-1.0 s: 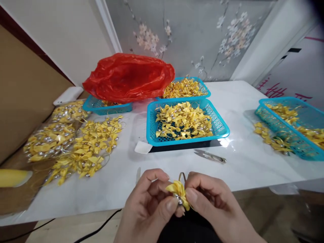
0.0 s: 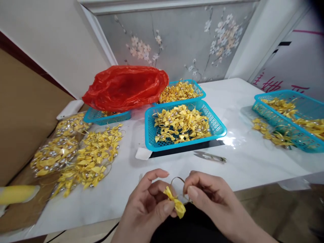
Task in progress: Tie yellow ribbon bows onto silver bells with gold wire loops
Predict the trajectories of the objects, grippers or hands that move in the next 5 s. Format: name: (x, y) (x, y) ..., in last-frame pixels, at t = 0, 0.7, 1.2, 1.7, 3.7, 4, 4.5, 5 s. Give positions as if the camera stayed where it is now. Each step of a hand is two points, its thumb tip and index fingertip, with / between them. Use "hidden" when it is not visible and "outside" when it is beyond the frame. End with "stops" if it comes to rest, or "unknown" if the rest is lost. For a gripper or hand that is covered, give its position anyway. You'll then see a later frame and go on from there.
yellow ribbon bow with silver bell and gold loop: (176, 202) (168, 196) (173, 191) (173, 194) (163, 175) (161, 176) (162, 180) (165, 181)
left hand: (175, 198)/(168, 176) (166, 182)/(169, 180) (169, 187)/(160, 176) (171, 187)/(181, 188) (164, 178)/(169, 185) (166, 185)/(168, 196) (159, 177)/(161, 189) (164, 180)/(166, 192)
right hand: (186, 184)/(188, 201) (177, 179)/(172, 192) (172, 175)/(173, 189) (171, 170)/(166, 178) (175, 196)/(165, 203) (175, 183)/(162, 179) (176, 180)/(166, 185) (173, 182)/(162, 178)

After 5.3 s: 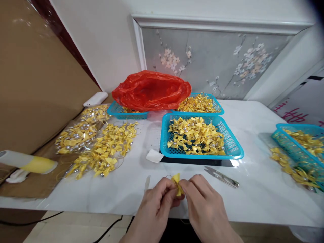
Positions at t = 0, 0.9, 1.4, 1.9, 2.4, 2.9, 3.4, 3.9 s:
yellow ribbon bow with silver bell and gold loop: (178, 185) (178, 182) (174, 179) (171, 179) (171, 186) (173, 188) (169, 186) (170, 189)
left hand: (176, 187)/(177, 199) (171, 181)/(172, 191) (167, 175)/(166, 186) (166, 176)/(165, 184) (161, 178)/(160, 192) (155, 180)/(157, 188) (168, 181)/(144, 195) (160, 186)/(141, 198)
right hand: (187, 188)/(177, 185) (192, 176)/(190, 182) (188, 173)/(184, 169) (181, 189)/(184, 203) (192, 180)/(192, 192) (219, 175)/(220, 185) (217, 181)/(219, 193) (216, 178)/(218, 191)

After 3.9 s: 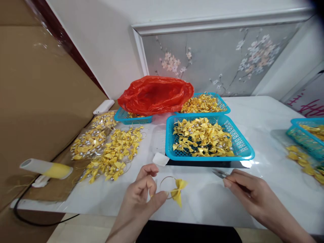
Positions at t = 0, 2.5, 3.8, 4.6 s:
yellow ribbon bow with silver bell and gold loop: (178, 192) (185, 171) (199, 192) (202, 196)
metal thread snips: (221, 175) (221, 175) (216, 197) (211, 194)
left hand: (167, 189)/(149, 201) (187, 168)/(188, 170) (199, 190)/(189, 184) (205, 192)/(196, 188)
right hand: (225, 180)/(228, 194) (299, 189)/(283, 189) (228, 195)/(212, 183) (214, 191)/(206, 184)

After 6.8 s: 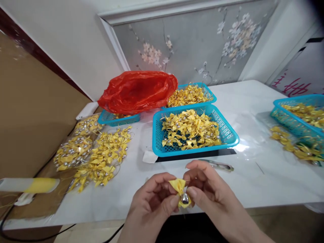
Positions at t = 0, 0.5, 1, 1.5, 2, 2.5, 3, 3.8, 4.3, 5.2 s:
yellow ribbon bow with silver bell and gold loop: (181, 192) (179, 196) (183, 200) (183, 201) (183, 202) (175, 202) (147, 211) (46, 239) (75, 225) (70, 235)
left hand: (180, 191)/(175, 180) (186, 206)/(178, 181) (181, 215)/(178, 182) (186, 205)/(178, 189) (184, 202)/(180, 193) (176, 202)/(172, 187) (144, 197)/(143, 194) outside/(39, 241) (68, 225)/(70, 215) outside/(73, 223)
right hand: (189, 185)/(184, 171) (193, 198)/(179, 183) (193, 190)/(184, 170) (187, 191)/(179, 175) (180, 195)/(179, 179) (170, 191)/(172, 172) (144, 183)/(147, 172) unknown

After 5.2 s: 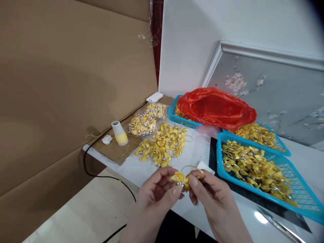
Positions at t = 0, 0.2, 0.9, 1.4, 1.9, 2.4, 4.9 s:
yellow ribbon bow with silver bell and gold loop: (181, 181) (183, 181) (191, 192) (196, 191) (197, 191) (195, 195) hidden
left hand: (182, 186)/(179, 173) (184, 182)/(180, 172) (195, 193)/(192, 180) (202, 201)/(195, 190) (204, 207)/(195, 178) (202, 202)/(194, 186) (220, 166)/(212, 162)
right hand: (189, 175)/(186, 188) (191, 177)/(187, 187) (198, 185)/(194, 193) (204, 190)/(200, 193) (204, 191)/(203, 193) (203, 195)/(202, 195) unknown

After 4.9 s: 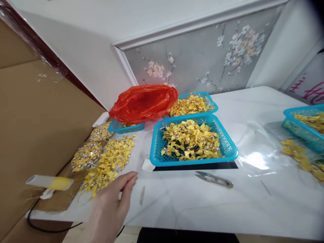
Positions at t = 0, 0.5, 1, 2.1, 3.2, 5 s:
thin yellow thread: (202, 206) hidden hidden (173, 197) hidden hidden
left hand: (133, 180)/(135, 176) (146, 183)/(151, 182) (156, 172)/(156, 165) (151, 190)/(157, 182) (141, 188)/(143, 195) (157, 216)/(146, 210)

